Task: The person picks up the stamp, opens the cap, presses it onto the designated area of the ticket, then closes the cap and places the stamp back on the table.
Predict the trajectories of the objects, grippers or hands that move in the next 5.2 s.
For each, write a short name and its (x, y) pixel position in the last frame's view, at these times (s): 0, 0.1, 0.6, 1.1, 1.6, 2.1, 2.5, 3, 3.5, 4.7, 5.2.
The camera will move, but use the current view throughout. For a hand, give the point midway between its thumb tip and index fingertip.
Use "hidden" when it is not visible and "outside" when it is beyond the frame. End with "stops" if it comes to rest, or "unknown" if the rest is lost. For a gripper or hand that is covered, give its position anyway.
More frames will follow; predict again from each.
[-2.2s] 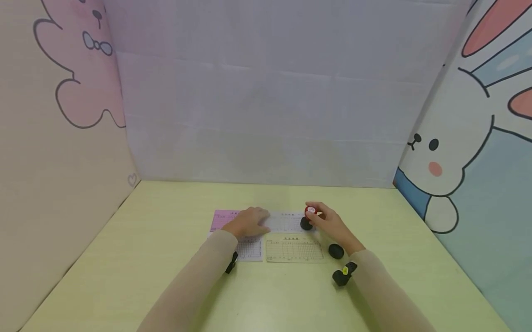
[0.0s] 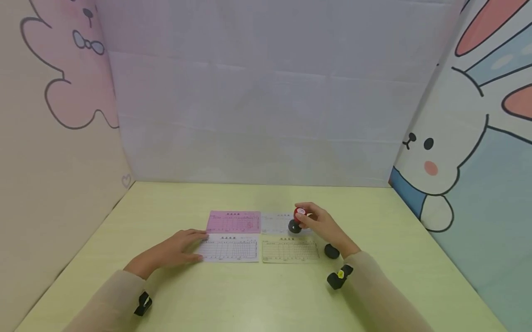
stamp with red handle and black base: (298, 219) (294, 220) (271, 226) (250, 236) (246, 242) stops
right hand: (294, 212) (291, 212) (267, 219) (245, 228) (240, 234) stops

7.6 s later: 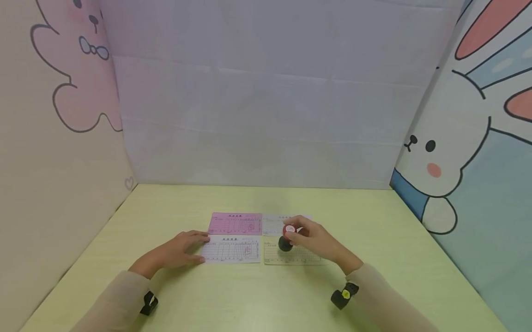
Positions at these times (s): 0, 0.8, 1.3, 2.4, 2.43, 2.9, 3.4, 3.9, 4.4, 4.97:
stamp with red handle and black base: (288, 237) (311, 241) (319, 246) (323, 244) (322, 243) (310, 244) stops
left hand: (206, 249) (227, 244) (253, 245) (268, 250) stops
right hand: (283, 231) (309, 234) (317, 238) (320, 236) (319, 236) (308, 236) stops

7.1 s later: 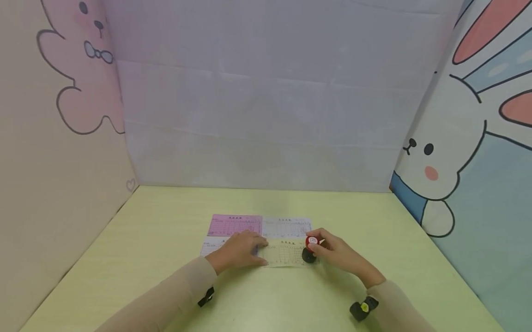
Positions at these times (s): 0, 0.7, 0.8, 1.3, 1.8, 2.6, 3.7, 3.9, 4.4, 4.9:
stamp with red handle and black base: (311, 248) (317, 239) (318, 238) (330, 238) (352, 239) (367, 241) (368, 243) (366, 242) (365, 239) (360, 236)
round black stamp cap: hidden (333, 255) (333, 255) (333, 255) (333, 255) (333, 255) (334, 254) (335, 252) (335, 246) (333, 244)
left hand: (266, 254) (267, 254) (266, 254) (280, 251) (307, 250) (331, 252) (336, 257) (337, 255) (338, 251) (335, 248)
right hand: (307, 242) (315, 231) (317, 231) (330, 228) (353, 228) (370, 231) (371, 231) (370, 230) (366, 231) (361, 228)

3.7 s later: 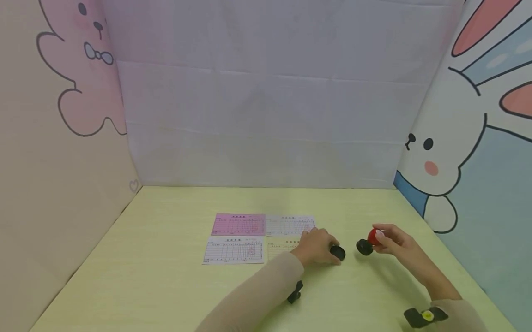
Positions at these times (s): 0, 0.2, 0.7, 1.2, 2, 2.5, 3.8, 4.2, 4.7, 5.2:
stamp with red handle and black base: (371, 241) (369, 240) (368, 237) (363, 235) (349, 229) (334, 230) (320, 233) (319, 233) stops
round black stamp cap: (338, 253) (338, 250) (338, 245) (336, 243) (324, 237) (315, 233) (306, 232) (305, 231) stops
left hand: (339, 255) (340, 253) (341, 249) (338, 246) (327, 239) (318, 236) (307, 234) (308, 234) (308, 232) (307, 228)
right hand: (374, 230) (373, 228) (369, 230) (364, 226) (354, 221) (341, 226) (326, 232) (327, 232) (325, 230) (326, 224)

